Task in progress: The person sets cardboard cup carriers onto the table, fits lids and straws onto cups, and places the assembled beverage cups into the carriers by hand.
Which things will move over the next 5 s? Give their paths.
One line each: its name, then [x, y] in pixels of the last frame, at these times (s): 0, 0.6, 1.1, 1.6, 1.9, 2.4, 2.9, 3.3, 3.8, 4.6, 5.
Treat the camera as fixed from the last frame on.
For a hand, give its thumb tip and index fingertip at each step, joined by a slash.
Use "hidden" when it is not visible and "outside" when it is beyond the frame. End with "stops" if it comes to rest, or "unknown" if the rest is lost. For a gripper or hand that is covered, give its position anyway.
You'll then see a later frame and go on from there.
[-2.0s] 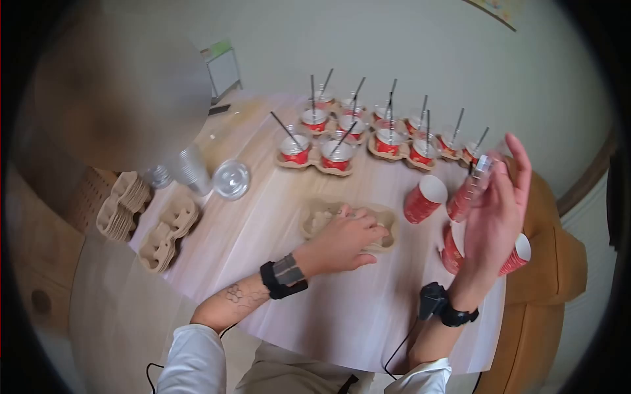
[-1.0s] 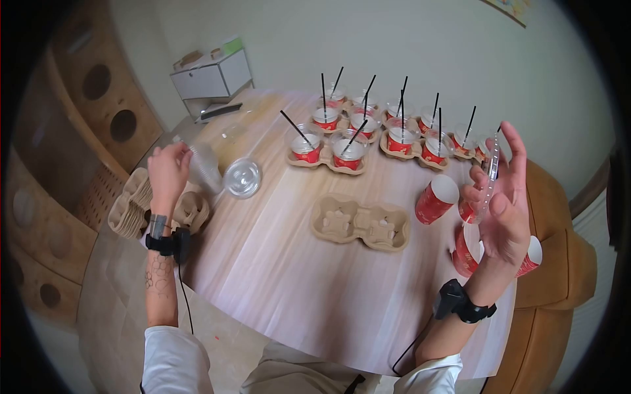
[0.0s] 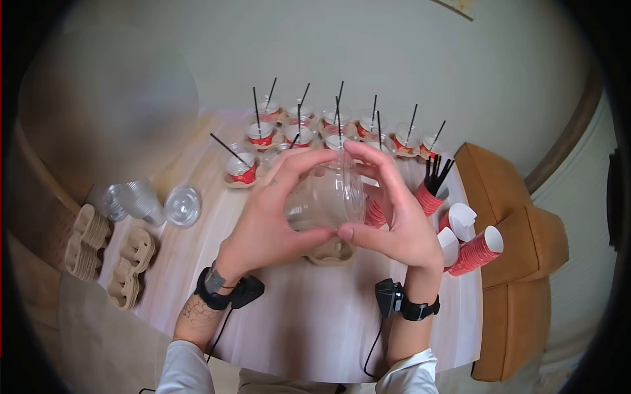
clear plastic lid: [349, 187] [325, 182] [318, 177] [305, 162] [311, 164] [311, 167] [313, 176] [326, 194] [328, 197] [269, 142] [268, 142]
clear plastic cup: [315, 197] [303, 194] [301, 190] [284, 175] [289, 176] [288, 180] [294, 185] [308, 200] [309, 203] [269, 161] [268, 162]
black straw: hidden hidden hidden hidden [433, 175] [451, 183] [486, 169] [420, 181] [382, 183] [269, 111] [269, 111]
left hand: [330, 225]/[332, 151] [325, 217]/[315, 132] [321, 214]/[316, 135] [308, 195]/[283, 121] [311, 199]/[287, 123] [311, 203]/[286, 128] [316, 210]/[290, 139] [315, 228]/[307, 156] [321, 226]/[312, 159] [285, 173]/[240, 124] [280, 172]/[240, 120]
right hand: [341, 231]/[354, 144] [330, 199]/[324, 142] [324, 193]/[315, 148] [431, 168]/[441, 163] [428, 179]/[433, 178] [457, 171]/[459, 164] [515, 176]/[522, 169] [486, 164]/[490, 146] [415, 170]/[432, 156] [387, 207]/[386, 199] [381, 205]/[386, 202]

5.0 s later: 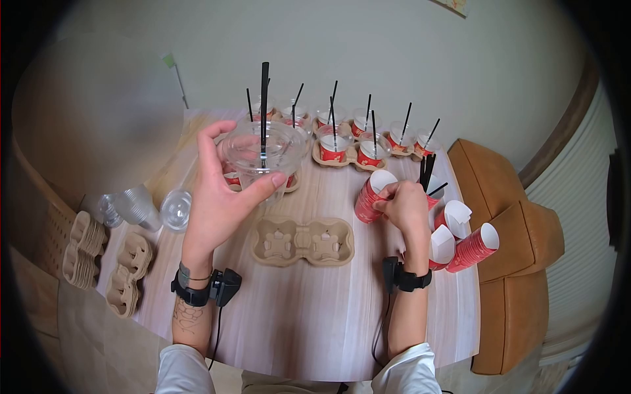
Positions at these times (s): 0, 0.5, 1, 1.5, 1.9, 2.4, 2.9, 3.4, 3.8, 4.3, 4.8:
clear plastic lid: [264, 147] [257, 143] [292, 157] [303, 167] [281, 177] [269, 220] [273, 227] [272, 227] [265, 216] stops
clear plastic cup: [264, 166] [261, 165] [296, 179] [303, 184] [283, 192] [271, 231] [274, 237] [274, 237] [266, 227] stops
black straw: [264, 115] [248, 108] [270, 133] [286, 144] [272, 159] [264, 214] [269, 222] [268, 222] [262, 210] stops
red paper cup sleeve: [381, 187] [392, 161] [317, 203] [313, 200] [288, 208] [275, 242] [276, 249] [276, 248] [270, 239] stops
stack of red paper sleeves: [372, 204] [372, 204] [372, 204] [372, 204] [372, 204] [372, 200] [388, 207] [393, 213] [394, 214] [400, 211] [400, 211]
left hand: [277, 177]/[235, 125] [278, 172]/[233, 123] [304, 201]/[272, 124] [319, 210]/[290, 139] [297, 214]/[271, 148] [279, 247]/[259, 200] [281, 253]/[265, 207] [280, 266]/[257, 207] [266, 257]/[242, 209] [140, 208]/[132, 197] [133, 207]/[132, 207]
right hand: [377, 205]/[382, 201] [382, 172]/[397, 168] [300, 226]/[328, 148] [305, 214]/[336, 137] [348, 201]/[367, 156] [362, 198]/[368, 208] [395, 219]/[393, 213] [392, 233]/[399, 221] [393, 204]/[403, 195] [283, 265]/[288, 260] [189, 228]/[184, 224]

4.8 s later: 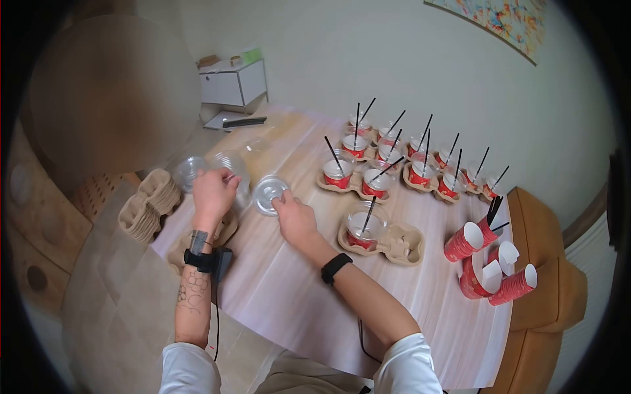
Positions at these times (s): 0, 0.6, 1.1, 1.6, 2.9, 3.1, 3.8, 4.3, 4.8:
clear plastic cup: [228, 169] [207, 141] [233, 157] [286, 145] [438, 213] [438, 215] [442, 215] [427, 193] [429, 193]
clear plastic lid: [271, 194] [271, 195] [272, 198] [379, 220] [456, 210] [458, 210] [458, 212] [440, 186] [436, 187]
black straw: hidden hidden hidden hidden hidden hidden hidden [512, 221] [498, 224]
clear plastic lid: hidden hidden [269, 210] [275, 224] stops
left hand: [233, 180]/[230, 180] [209, 150]/[208, 148] [240, 153]/[217, 163] [310, 169]/[256, 112] [441, 237]/[452, 181] [442, 240]/[451, 182] [437, 238]/[454, 193] [445, 218]/[425, 164] [443, 221]/[420, 150]
right hand: [281, 214]/[278, 209] [275, 216]/[273, 213] [274, 214]/[268, 209] [400, 212]/[394, 195] [466, 206]/[455, 174] [473, 207]/[456, 170] [477, 198]/[454, 171] [506, 199]/[503, 186] [490, 225]/[494, 219]

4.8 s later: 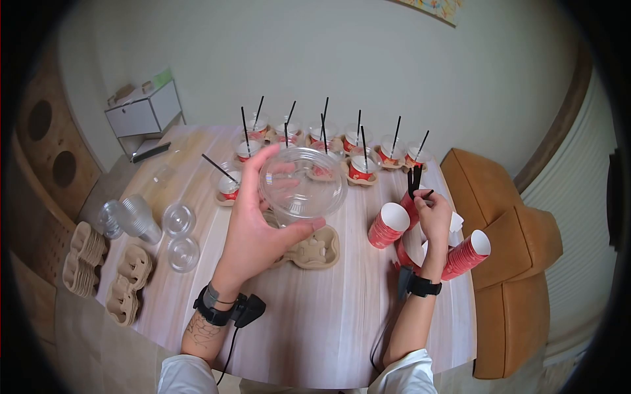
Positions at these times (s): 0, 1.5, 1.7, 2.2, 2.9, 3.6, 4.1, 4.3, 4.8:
stack of red paper sleeves: [388, 226] [388, 226] [381, 218] [380, 212] stops
clear plastic cup: [293, 194] [281, 193] [275, 190] [275, 190] [291, 194] [302, 203] [303, 204] [305, 206] [307, 215]
clear plastic lid: [304, 183] [285, 173] [279, 170] [278, 171] [287, 171] [302, 190] stops
black straw: [426, 196] [284, 131] [279, 129] [281, 129] [268, 130] [283, 157] [284, 158] [286, 158] [292, 161]
red paper cup sleeve: hidden [391, 216] [387, 208] [388, 197] [311, 224] [309, 217] [311, 218] [311, 220] [312, 230]
left hand: [319, 223]/[274, 146] [305, 210]/[260, 139] [298, 205]/[254, 136] [296, 206]/[254, 136] [300, 213]/[256, 137] [313, 231]/[298, 167] [315, 228]/[299, 179] [314, 231]/[302, 178] [301, 211]/[298, 173]
right hand: [415, 199]/[419, 192] [393, 229]/[396, 223] [386, 223]/[388, 220] [380, 213]/[392, 212] [303, 242]/[325, 167] [304, 234]/[331, 153] [309, 232]/[333, 150] [306, 230]/[329, 154] [289, 237]/[334, 165]

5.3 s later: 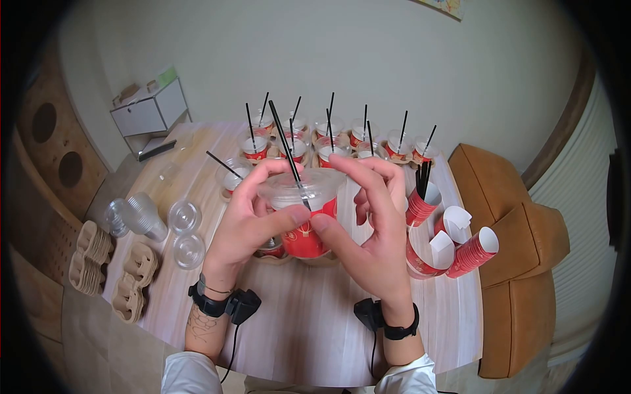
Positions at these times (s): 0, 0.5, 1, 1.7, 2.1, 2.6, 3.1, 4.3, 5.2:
cardboard cup carrier: [296, 250] [296, 250] [296, 250] [296, 250] [294, 241] [290, 247] [291, 246] [312, 241] [399, 169]
clear plastic lid: hidden hidden hidden [274, 223] [274, 223] [274, 223] [274, 223] [274, 223] [376, 121]
clear plastic cup: [273, 237] [273, 237] [273, 237] [273, 237] [273, 237] [273, 237] [273, 237] [273, 237] [368, 139]
black straw: hidden hidden hidden [266, 218] [266, 218] [266, 218] [266, 218] [266, 218] [384, 102]
red paper cup sleeve: [270, 250] [270, 250] [270, 250] [270, 250] [270, 250] [270, 250] [270, 250] [270, 250] [362, 158]
stack of red paper sleeves: [389, 207] [389, 207] [389, 207] [389, 207] [389, 207] [389, 207] [389, 207] [391, 231] [390, 232]
clear plastic cup: [304, 214] [309, 207] [308, 204] [330, 222] [322, 232] [317, 242] [320, 244] [339, 235] [443, 158]
clear plastic lid: [301, 184] [321, 201] [322, 195] [333, 212] [324, 223] [319, 235] [321, 238] [341, 225] [451, 148]
black straw: [289, 154] [327, 164] [332, 164] [330, 185] [318, 200] [314, 212] [316, 216] [334, 212] [463, 120]
red paper cup sleeve: [308, 230] [295, 217] [294, 214] [325, 234] [318, 241] [316, 250] [318, 251] [338, 245] [433, 168]
left hand: [306, 214]/[296, 170] [333, 240]/[300, 151] [328, 233]/[295, 145] [231, 212]/[224, 196] [247, 244]/[243, 240] [253, 244]/[257, 249] [253, 245]/[258, 249] [266, 248]/[275, 248] [257, 234]/[273, 249]
right hand: [323, 216]/[338, 164] [332, 202]/[332, 161] [320, 229]/[323, 166] [329, 235]/[333, 191] [321, 247]/[322, 204] [314, 262]/[318, 214] [315, 259]/[325, 210] [402, 211]/[406, 210] [458, 172]/[444, 165]

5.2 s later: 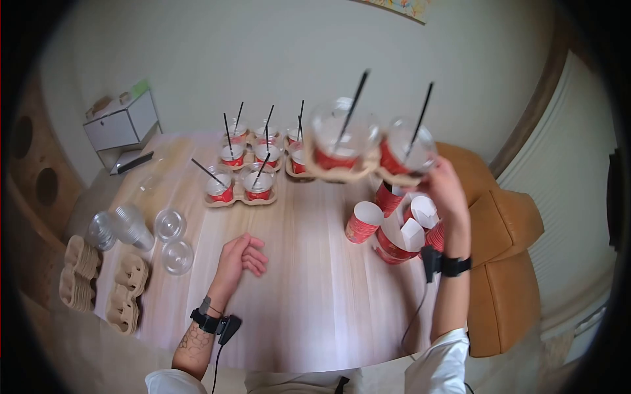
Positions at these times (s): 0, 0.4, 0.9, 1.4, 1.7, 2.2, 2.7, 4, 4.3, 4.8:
cardboard cup carrier: [367, 164] [462, 153] [435, 179] [408, 181] [397, 181] [384, 179] stops
clear plastic lid: [344, 125] [447, 124] [424, 157] [395, 167] [383, 163] [376, 162] stops
clear plastic cup: [339, 141] [445, 136] [422, 166] [395, 174] [380, 171] [374, 170] stops
black straw: [352, 108] [452, 114] [426, 151] [393, 162] [386, 153] [380, 156] stops
red paper cup sleeve: [335, 157] [442, 145] [421, 172] [393, 175] [376, 177] stops
clear plastic cup: [404, 152] [485, 152] [453, 173] [422, 175] [412, 175] [406, 176] stops
clear plastic lid: [411, 143] [490, 146] [456, 169] [425, 170] [413, 171] [408, 171] stops
black straw: [420, 119] [494, 129] [457, 157] [424, 158] [414, 158] [407, 159] stops
red paper cup sleeve: [396, 162] [480, 157] [450, 180] [420, 183] [409, 183] [404, 184] hidden hidden hidden hidden
left hand: [244, 232]/[259, 246] [257, 243]/[265, 257] [261, 251]/[265, 260] [264, 252]/[266, 259] [266, 254]/[267, 259] [266, 254]/[265, 260] [267, 255]/[266, 260] [139, 273]/[127, 270] [142, 273]/[136, 272] [130, 264]/[123, 268]
right hand: [419, 163]/[406, 159] [496, 158]/[487, 158] [462, 183]/[457, 183] [435, 181]/[429, 180] [422, 184]/[418, 184] [430, 182]/[425, 182] [463, 157]/[459, 160] [191, 269]/[190, 267] [193, 268]/[189, 265] [192, 268]/[187, 262]

